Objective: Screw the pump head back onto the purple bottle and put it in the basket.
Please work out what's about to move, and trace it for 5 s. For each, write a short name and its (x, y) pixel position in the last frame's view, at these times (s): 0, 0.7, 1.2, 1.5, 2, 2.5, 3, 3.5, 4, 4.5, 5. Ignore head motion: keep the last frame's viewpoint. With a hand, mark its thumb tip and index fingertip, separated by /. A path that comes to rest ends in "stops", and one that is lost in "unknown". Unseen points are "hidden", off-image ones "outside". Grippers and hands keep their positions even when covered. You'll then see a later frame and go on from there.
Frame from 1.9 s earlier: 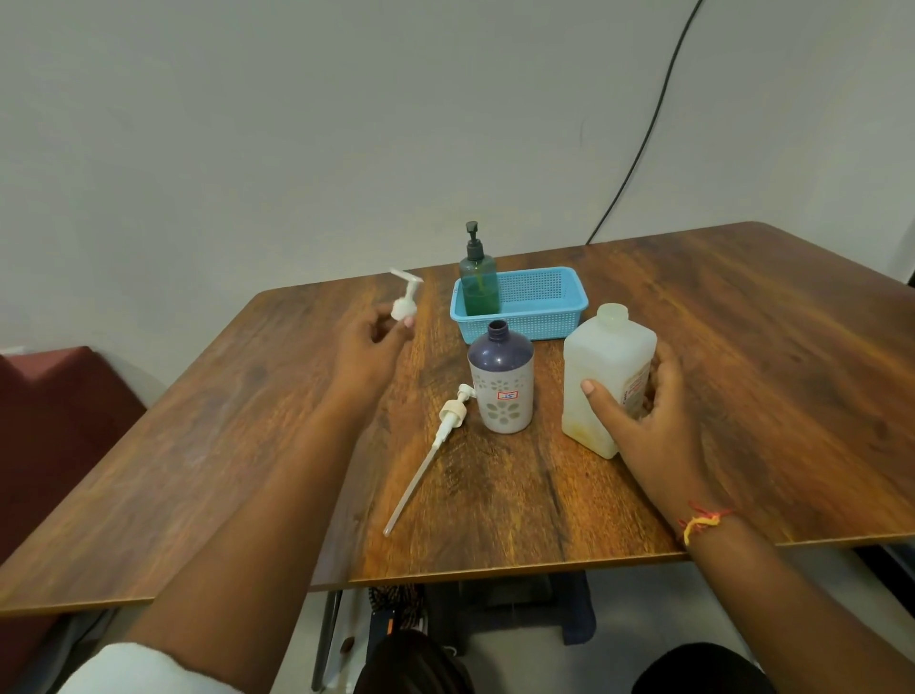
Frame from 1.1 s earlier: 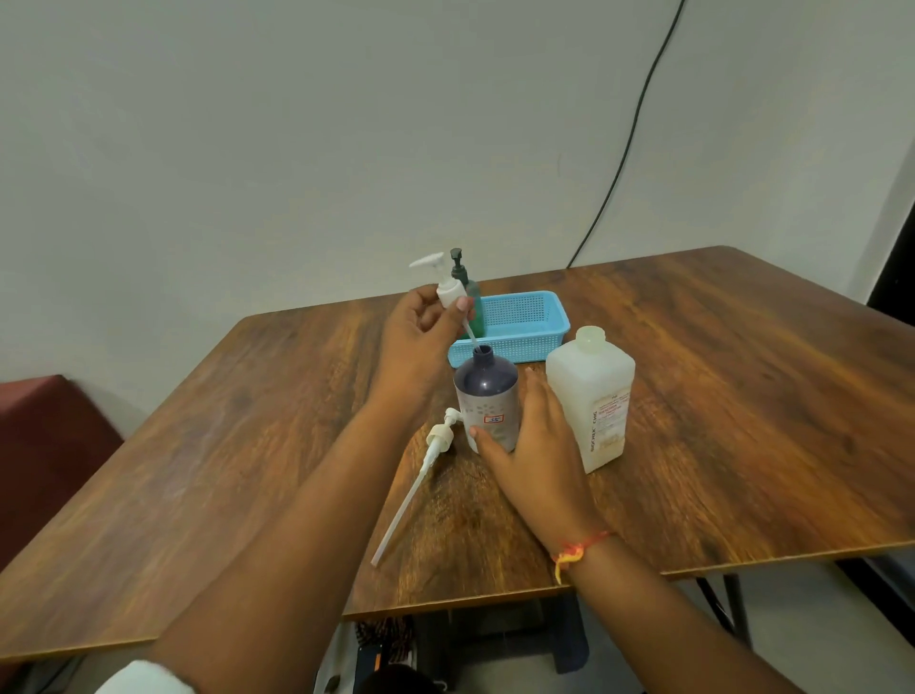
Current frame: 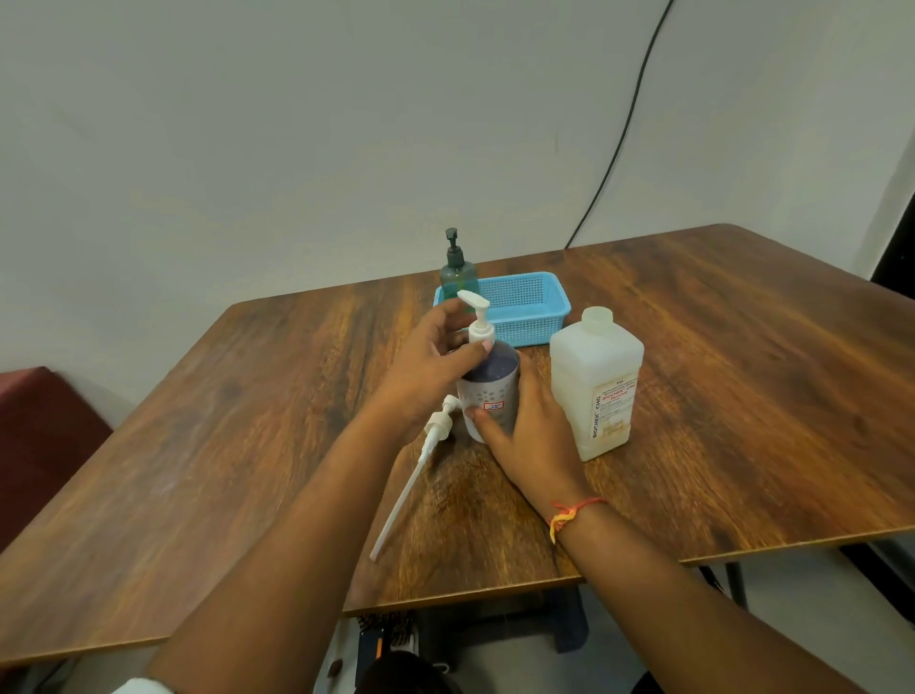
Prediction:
purple bottle with floral label: (489, 391) (489, 390) (490, 391) (487, 392) (489, 390) (490, 389) (487, 390) (452, 297) (460, 288) (465, 298) (466, 301)
white pump head with short tube: (480, 328) (478, 326) (478, 330) (479, 333) (480, 332) (478, 328) (480, 331) (427, 238) (453, 242) (454, 261) (453, 265)
left hand: (486, 341)/(479, 310) (492, 333)/(464, 294) (504, 340)/(471, 303) (475, 348)/(468, 318) (477, 339)/(461, 311) (492, 345)/(462, 310) (495, 360)/(472, 321) (468, 278)/(437, 262) (483, 275)/(448, 267) (478, 296)/(449, 287) (462, 414)/(444, 399)
right hand: (469, 400)/(512, 345) (470, 400)/(509, 345) (471, 400)/(511, 342) (469, 403)/(509, 343) (469, 401)/(509, 342) (470, 402)/(510, 339) (473, 400)/(513, 342) (470, 415)/(520, 365) (470, 413)/(516, 364) (467, 409)/(507, 367) (472, 389)/(483, 369)

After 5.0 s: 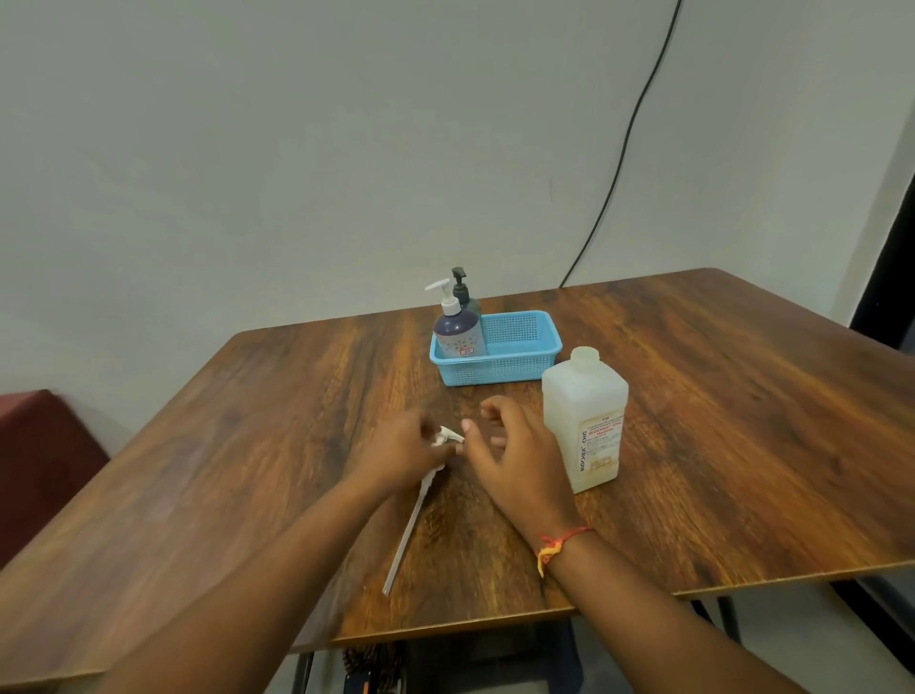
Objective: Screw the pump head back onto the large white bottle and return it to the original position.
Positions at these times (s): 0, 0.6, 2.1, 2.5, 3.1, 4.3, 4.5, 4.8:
cream-collared pump head with long tube: (436, 452) (436, 413) (530, 209) (582, 339) (584, 351) stops
large white rectangular bottle: (585, 421) (585, 421) (562, 425) (570, 424) (568, 424) (561, 426) (561, 425) (569, 423)
left hand: (457, 446)/(440, 431) (447, 418)/(437, 413) (537, 226)/(521, 211) (580, 353)/(573, 323) (568, 352)/(577, 337) (576, 360)/(578, 341) (571, 357)/(577, 343) (582, 355)/(576, 338)
right hand: (467, 422)/(478, 403) (562, 426)/(664, 377) (547, 449)/(592, 388) (550, 442)/(596, 384) (551, 441)/(597, 382) (553, 445)/(583, 384) (560, 436)/(591, 390) (578, 424)/(587, 391)

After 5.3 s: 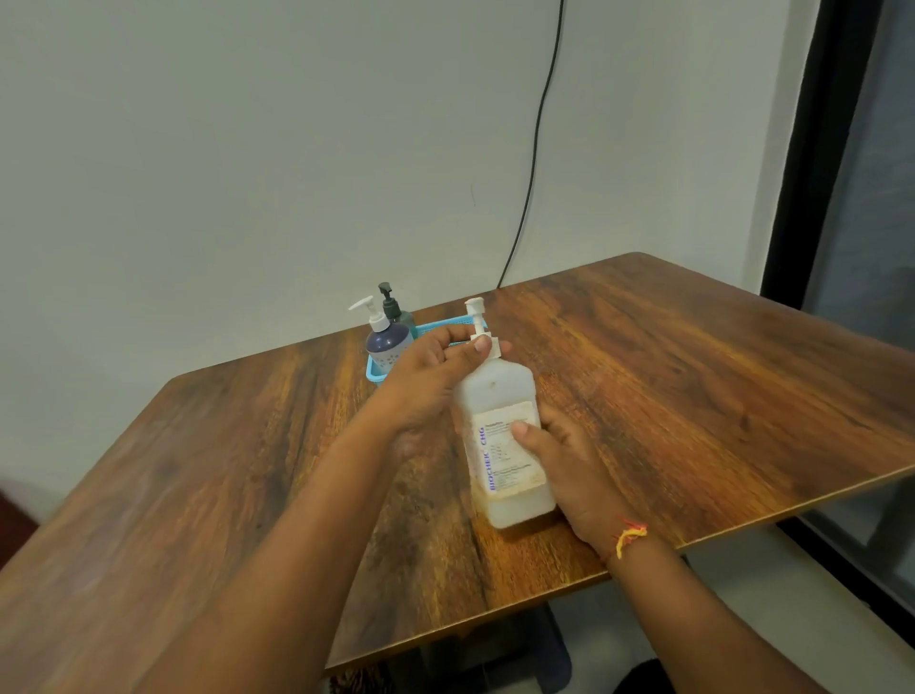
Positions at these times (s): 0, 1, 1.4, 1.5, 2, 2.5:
cream-collared pump head with long tube: (483, 343) (574, 306) (591, 238) (589, 229) (618, 203) (639, 214)
large white rectangular bottle: (503, 441) (555, 390) (587, 302) (586, 286) (611, 242) (634, 241)
left hand: (488, 343)/(490, 339) (498, 378)/(488, 354) (553, 359)/(514, 313) (557, 341)/(514, 296) (585, 286)/(549, 256) (605, 289)/(571, 265)
right hand: (507, 428)/(498, 411) (554, 378)/(581, 352) (572, 291)/(610, 273) (571, 278)/(606, 260) (601, 240)/(629, 222) (619, 244)/(654, 231)

